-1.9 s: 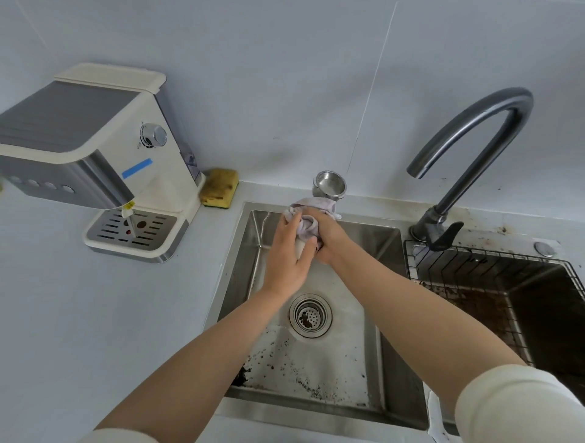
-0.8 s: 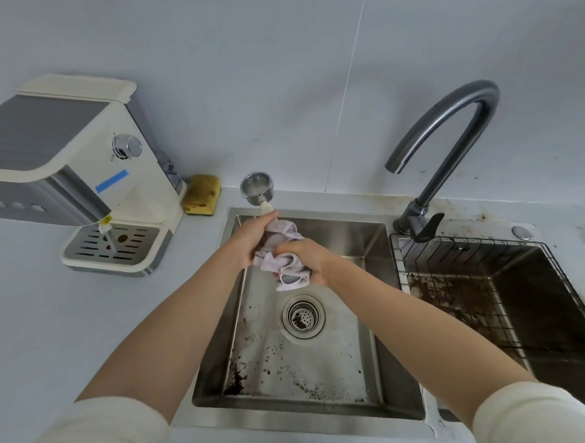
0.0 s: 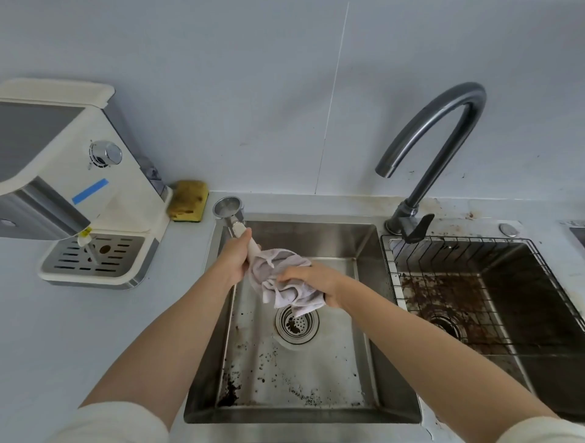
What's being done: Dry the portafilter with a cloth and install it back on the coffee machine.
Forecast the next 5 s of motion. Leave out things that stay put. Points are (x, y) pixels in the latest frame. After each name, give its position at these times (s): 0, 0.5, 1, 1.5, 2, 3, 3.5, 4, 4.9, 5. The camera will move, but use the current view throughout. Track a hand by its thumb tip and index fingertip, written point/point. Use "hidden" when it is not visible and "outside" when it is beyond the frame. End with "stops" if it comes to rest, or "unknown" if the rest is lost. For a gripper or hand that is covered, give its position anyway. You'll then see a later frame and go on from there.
portafilter with cream handle: (240, 231) (247, 267) (245, 271) (251, 268) (255, 267) (134, 356) outside outside outside outside
pale lilac cloth: (285, 281) (304, 231) (273, 203) (286, 208) (293, 208) stops
left hand: (251, 229)/(256, 238) (254, 257)/(256, 267) (252, 259)/(254, 269) (258, 256)/(258, 266) (263, 253)/(264, 263) (137, 384)/(133, 366) outside outside outside outside
right hand: (273, 277)/(272, 275) (302, 230)/(295, 221) (268, 199)/(282, 180) (296, 214)/(297, 205) (272, 230)/(284, 217) (147, 328)/(149, 321) outside outside outside/(18, 150) (18, 164)/(43, 160)

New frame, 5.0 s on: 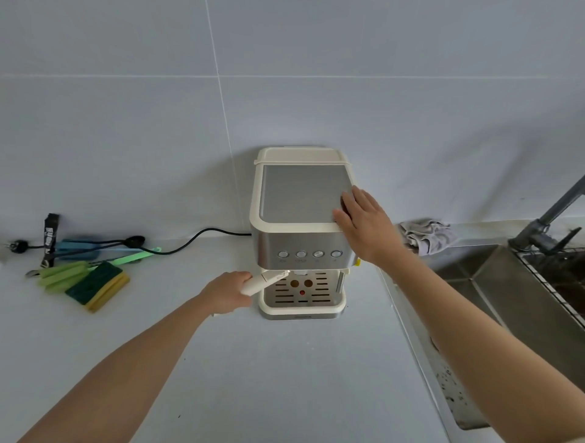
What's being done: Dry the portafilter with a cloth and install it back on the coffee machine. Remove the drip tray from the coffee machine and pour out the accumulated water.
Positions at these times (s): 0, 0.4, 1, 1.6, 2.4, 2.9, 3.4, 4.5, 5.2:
portafilter with cream handle: (256, 284) (254, 276) (251, 269) (284, 289) (298, 292) (302, 292) stops
cream drip tray with red float: (302, 294) (302, 294) (302, 294) (302, 294) (302, 294) (302, 294) (302, 294) (303, 300) (309, 319)
slotted metal drip grate: (302, 290) (302, 290) (302, 290) (302, 290) (302, 290) (302, 290) (302, 290) (303, 295) (309, 313)
left hand: (247, 300)/(248, 291) (247, 290)/(250, 280) (249, 279)/(257, 271) (282, 307)/(279, 301) (305, 313)/(305, 301) (311, 308)/(309, 298) (299, 283)/(304, 281) (288, 321)/(267, 286) (293, 348)/(264, 296)
right hand: (336, 208)/(343, 204) (337, 209)/(340, 213) (341, 211)/(344, 218) (341, 212)/(344, 216) (307, 236)/(342, 197) (306, 234)/(341, 198) (356, 225)/(380, 197) (319, 321)/(329, 289) (327, 346)/(339, 296)

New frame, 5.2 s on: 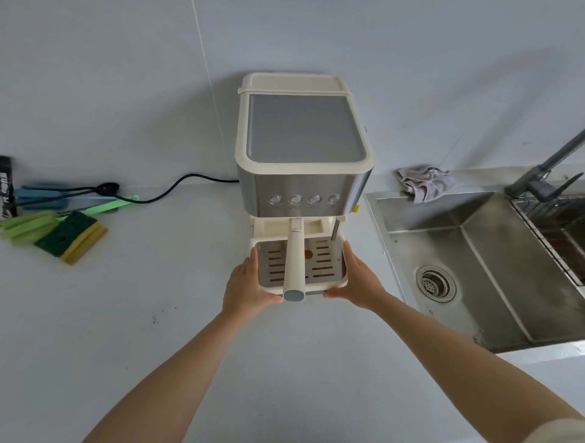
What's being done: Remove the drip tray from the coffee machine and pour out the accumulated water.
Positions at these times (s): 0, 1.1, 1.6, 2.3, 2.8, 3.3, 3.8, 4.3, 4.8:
cream drip tray with red float: (302, 267) (369, 362) (372, 367) (370, 366) stops
slotted metal drip grate: (303, 261) (369, 360) (373, 365) (367, 360) (355, 357) (261, 370) (253, 378) stops
left hand: (287, 295)/(255, 245) (360, 409)/(313, 341) (376, 404)/(355, 344) (372, 395)/(357, 345) (358, 383)/(346, 337) (259, 401)/(249, 362) (248, 405)/(244, 370) (290, 404)/(270, 330) (356, 413)/(320, 333)
right hand: (320, 293)/(333, 244) (397, 402)/(403, 327) (391, 394)/(383, 340) (382, 394)/(370, 350) (368, 383)/(354, 337) (273, 398)/(268, 351) (261, 402)/(263, 353) (284, 386)/(282, 324) (389, 394)/(418, 314)

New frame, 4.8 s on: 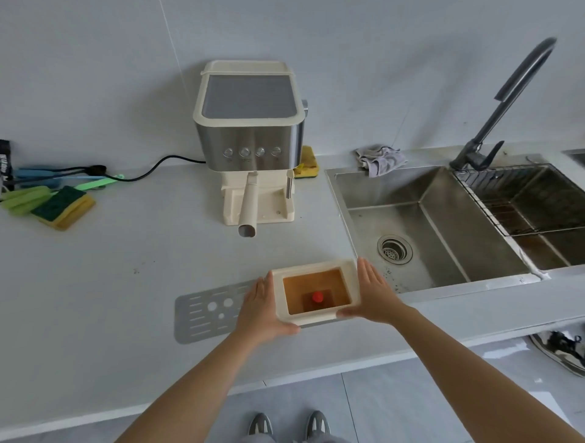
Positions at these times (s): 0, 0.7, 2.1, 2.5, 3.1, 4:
cream drip tray with red float: (316, 292) (317, 281) (443, 210) (446, 208) (442, 206) (432, 214)
left hand: (303, 329)/(276, 272) (297, 313)/(272, 253) (446, 233)/(414, 195) (440, 223)/(411, 191) (436, 197)/(414, 191) (419, 185)/(388, 205)
right hand: (331, 314)/(359, 253) (337, 313)/(359, 254) (467, 229)/(458, 196) (472, 225)/(461, 202) (465, 209)/(455, 207) (451, 200)/(452, 228)

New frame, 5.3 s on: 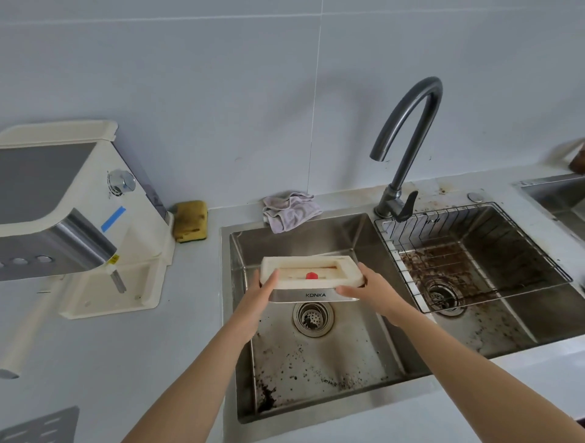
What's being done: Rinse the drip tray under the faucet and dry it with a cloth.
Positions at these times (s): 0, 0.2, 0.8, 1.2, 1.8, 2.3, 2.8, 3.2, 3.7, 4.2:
cream drip tray with red float: (311, 277) (316, 274) (347, 255) (353, 236) (357, 237) (351, 240) (346, 243) (334, 249) (342, 247) (368, 239)
dark faucet lever: (408, 206) (408, 206) (408, 206) (408, 204) (412, 206) (414, 208) (414, 207) (420, 205) stops
left hand: (283, 268)/(272, 265) (276, 271)/(283, 270) (317, 264)/(317, 261) (321, 244)/(324, 240) (325, 244)/(328, 241) (320, 246)/(322, 244) (315, 249)/(317, 246) (301, 254)/(301, 250) (299, 250)/(304, 249) (326, 243)/(330, 248)
right hand: (332, 290)/(343, 271) (343, 295)/(351, 258) (406, 212)/(402, 215) (412, 178)/(398, 204) (406, 200)/(410, 200) (405, 205)/(407, 202) (406, 195)/(399, 213) (373, 232)/(366, 233) (381, 227)/(372, 230) (409, 219)/(399, 222)

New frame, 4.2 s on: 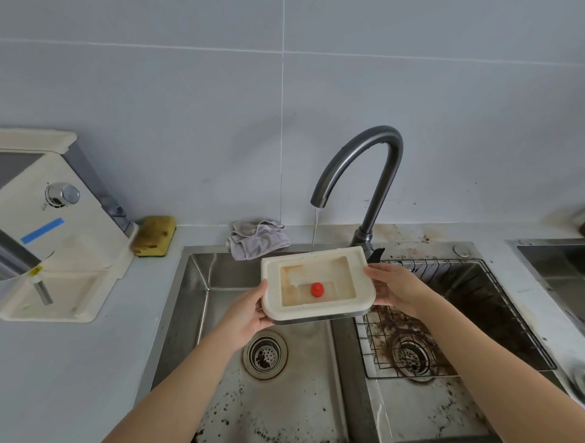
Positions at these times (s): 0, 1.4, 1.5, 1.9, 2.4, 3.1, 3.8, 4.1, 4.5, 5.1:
cream drip tray with red float: (316, 285) (352, 266) (352, 262) (352, 250) (343, 253) (332, 266) (293, 253) (289, 248) (279, 242) (289, 235)
left hand: (269, 283)/(277, 287) (305, 257)/(311, 262) (306, 253)/(312, 257) (308, 240)/(313, 244) (299, 243)/(304, 246) (289, 259)/(294, 262) (250, 248)/(250, 249) (246, 240)/(243, 236) (237, 231)/(230, 226) (247, 225)/(240, 220)
right hand: (362, 270)/(353, 270) (402, 259)/(393, 253) (402, 255)/(393, 248) (404, 244)/(396, 233) (395, 245)/(386, 234) (381, 256)/(371, 248) (343, 244)/(335, 233) (338, 240)/(329, 229) (329, 237)/(317, 228) (339, 229)/(328, 221)

